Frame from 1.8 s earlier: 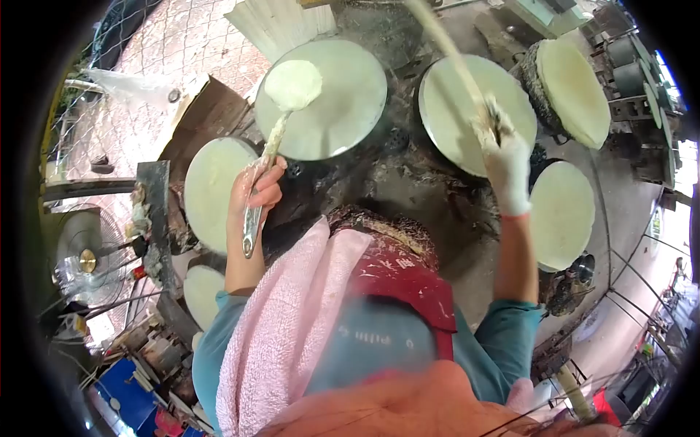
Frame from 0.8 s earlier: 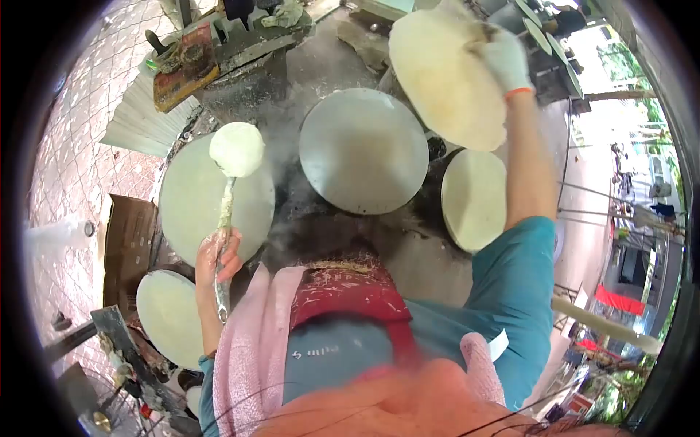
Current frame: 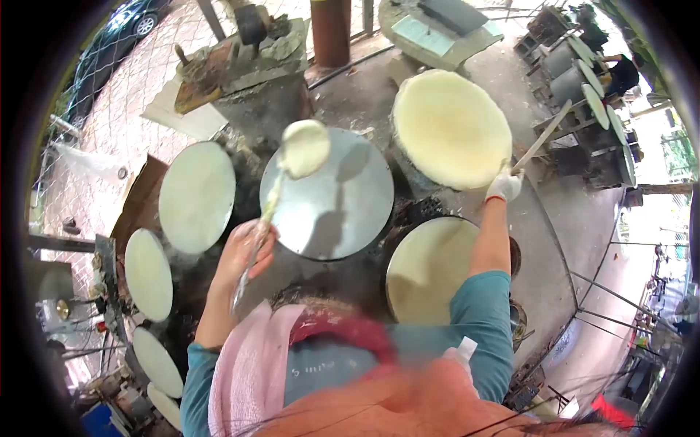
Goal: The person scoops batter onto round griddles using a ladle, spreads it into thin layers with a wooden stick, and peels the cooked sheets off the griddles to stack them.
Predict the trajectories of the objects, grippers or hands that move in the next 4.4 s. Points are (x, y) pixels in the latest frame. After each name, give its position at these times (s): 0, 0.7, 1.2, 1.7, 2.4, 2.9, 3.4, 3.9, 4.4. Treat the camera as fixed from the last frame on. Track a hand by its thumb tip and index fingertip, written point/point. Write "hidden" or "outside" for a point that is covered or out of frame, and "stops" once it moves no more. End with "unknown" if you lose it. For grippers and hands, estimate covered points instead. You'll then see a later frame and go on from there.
metal ladle: (275, 197) (320, 169) (244, 166) (222, 200) (225, 231) (221, 238) (254, 206) (255, 261) (183, 258)
flat wooden stick: (536, 145) (369, 216) (321, 224) (331, 201) (327, 186) (343, 180) (330, 200) (311, 244) (312, 241)
left hand: (264, 221)/(274, 239) (305, 199)/(299, 191) (243, 198)/(245, 201) (223, 229)/(221, 234) (235, 253)/(234, 259) (232, 260)/(233, 269) (249, 227)/(242, 228) (244, 285)/(242, 280) (189, 283)/(191, 288)
right hand: (508, 161)/(516, 167) (360, 264)/(379, 257) (315, 234)/(315, 233) (336, 230)/(338, 225) (362, 222)/(360, 215) (371, 199)/(370, 196) (356, 218)/(355, 213) (309, 274)/(308, 278) (304, 258)/(300, 266)

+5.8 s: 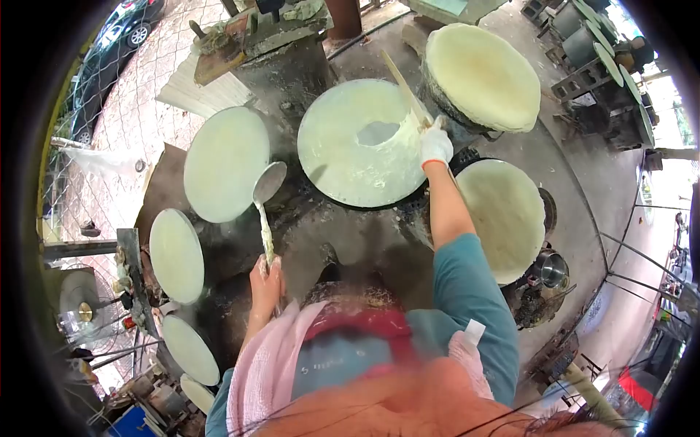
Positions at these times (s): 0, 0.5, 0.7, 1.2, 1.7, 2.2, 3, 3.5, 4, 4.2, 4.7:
metal ladle: (265, 227) (287, 211) (291, 218) (348, 125) (314, 178) (302, 154) (322, 201) (259, 212) (280, 344) (298, 399) outside
flat wooden stick: (416, 107) (404, 180) (416, 185) (389, 182) (344, 217) (395, 230) (600, 215) (475, 24) (434, 92) (429, 98) (321, 381)
thin round cooked sheet: (500, 219) (500, 219) (500, 219) (500, 219) (500, 219) (500, 219) (504, 218) (486, 70) (480, 72) stops
left hand: (277, 259)/(280, 263) (297, 245)/(297, 254) (304, 248)/(303, 259) (348, 137)/(347, 150) (318, 183)/(319, 186) (276, 166)/(286, 176) (302, 214)/(319, 222) (253, 230)/(266, 231) (285, 363)/(293, 368) (306, 406)/(314, 406) outside
right hand: (426, 130)/(441, 124) (410, 218)/(408, 212) (417, 217)/(413, 220) (404, 234)/(403, 227) (338, 233)/(338, 230) (392, 254)/(391, 248) (555, 243)/(562, 238) (536, 70)/(530, 53) (474, 100)/(470, 94) (467, 117)/(472, 108) (368, 376)/(350, 372)

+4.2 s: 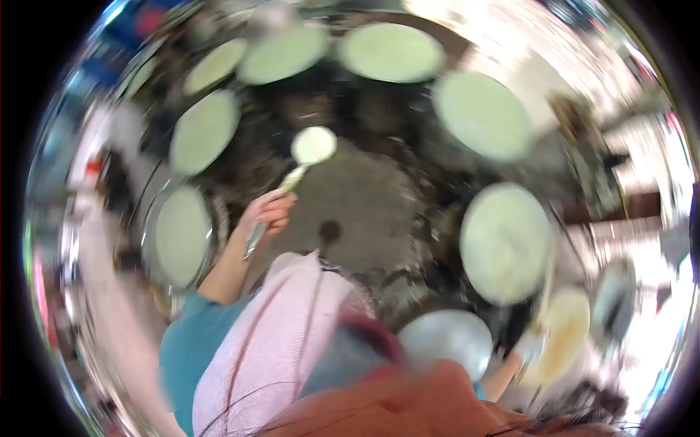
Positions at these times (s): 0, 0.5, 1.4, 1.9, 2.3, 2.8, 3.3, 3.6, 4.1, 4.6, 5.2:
metal ladle: (292, 180) (170, 233) (188, 267) (102, 278) (113, 222) (288, 322) (435, 402) (459, 374) (473, 335) (457, 312) (432, 313)
flat wooden stick: (546, 295) (271, 201) (215, 280) (190, 267) (255, 240) (363, 388) (422, 415) (420, 403) (444, 387) (446, 405) (440, 379)
left hand: (279, 189)/(283, 199) (177, 247)/(180, 250) (191, 270)/(194, 273) (106, 286)/(110, 288) (121, 236)/(127, 240) (279, 321)/(275, 331) (428, 405)/(422, 403) (437, 377)/(445, 367) (445, 335)/(446, 329) (427, 322)/(423, 321) (406, 323)/(398, 324)
right hand: (534, 326)/(539, 330) (287, 255)/(293, 235) (233, 309)/(237, 305) (214, 316)/(213, 299) (257, 297)/(266, 286) (323, 393)/(335, 393) (382, 415)/(391, 420) (396, 400)/(395, 396) (406, 396)/(412, 394) (410, 415)/(416, 411) (408, 406)/(412, 399)

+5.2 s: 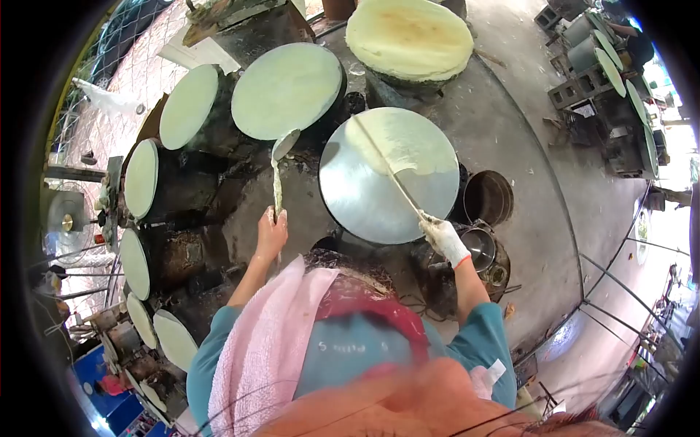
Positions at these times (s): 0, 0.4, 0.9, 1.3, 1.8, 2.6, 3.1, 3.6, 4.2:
metal ladle: (277, 184) (270, 191) (304, 158) (307, 208) (255, 188) (258, 227) (278, 237) (283, 241) (374, 178)
flat wooden stick: (394, 177) (388, 179) (417, 185) (388, 210) (315, 188) (396, 220) (381, 228) (430, 166) (439, 241)
left hand: (284, 211)/(283, 219) (278, 217)/(277, 225) (301, 187)/(293, 187) (292, 235)/(286, 232) (251, 226)/(252, 221) (264, 259)/(265, 261) (283, 269)/(284, 271) (290, 270)/(290, 272) (373, 195)/(370, 202)
right hand: (423, 224)/(421, 216) (427, 221)/(424, 214) (449, 210)/(446, 202) (428, 235)/(429, 239) (309, 210)/(306, 215) (389, 249)/(386, 256) (395, 271)/(400, 265) (446, 191)/(456, 182) (433, 270)/(431, 264)

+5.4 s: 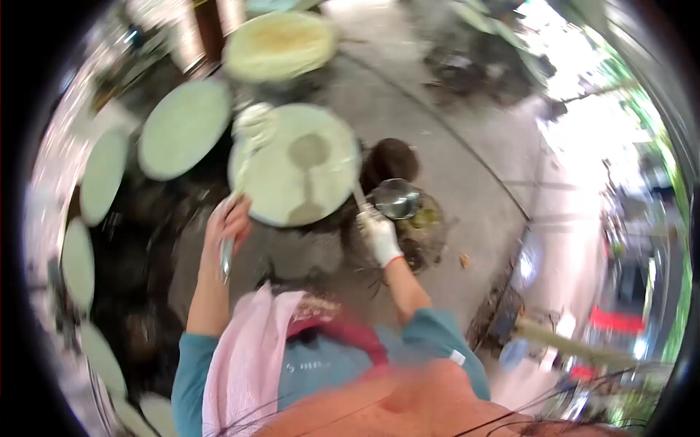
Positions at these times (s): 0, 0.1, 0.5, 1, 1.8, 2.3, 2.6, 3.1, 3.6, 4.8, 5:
metal ladle: (242, 177) (226, 195) (140, 289) (97, 360) (111, 414) outside outside outside outside outside (157, 431)
flat wooden stick: (360, 197) (353, 177) (309, 194) (99, 265) (55, 238) hidden hidden (139, 419) outside outside (142, 431)
thin round cooked sheet: (78, 264) (78, 264) (78, 264) (78, 264) (79, 272) (102, 388) (144, 435) (180, 418) (179, 425) (138, 424) (138, 424)
left hand: (231, 194)/(239, 201) (218, 204)/(231, 210) (141, 297)/(148, 298) (103, 366)/(107, 365) (117, 420)/(110, 412) outside outside outside outside (150, 435)/outside (158, 426)/(162, 430)
right hand: (364, 213)/(362, 211) (360, 208)/(359, 203) (322, 231)/(320, 225) (115, 282)/(117, 277) (65, 250)/(66, 244) unknown

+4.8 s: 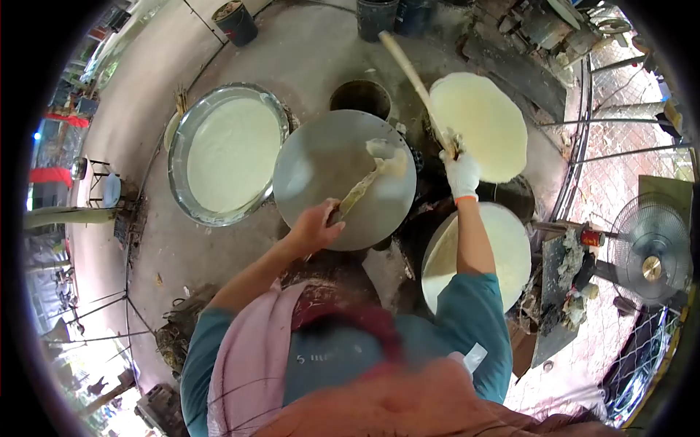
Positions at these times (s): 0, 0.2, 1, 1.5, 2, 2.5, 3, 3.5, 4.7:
metal ladle: (359, 190) (364, 185) (288, 142) (263, 144) (237, 173) (222, 198) (221, 214) (252, 175) (182, 213)
flat wooden stick: (424, 101) (430, 155) (374, 205) (346, 193) (341, 175) (361, 176) (349, 196) (367, 197) (319, 215)
left hand: (341, 221)/(338, 205) (347, 210)/(345, 196) (277, 179)/(286, 165) (256, 177)/(259, 176) (234, 199)/(233, 204) (228, 218)/(229, 227) (227, 235)/(227, 245) (249, 199)/(244, 197) (186, 236)/(186, 242)
right hand: (442, 155)/(451, 141) (431, 217)/(442, 205) (343, 242)/(350, 236) (327, 220)/(333, 219) (347, 224)/(349, 217) (379, 215)/(378, 215) (375, 224)/(370, 214) (400, 213)/(395, 202) (302, 243)/(307, 247)

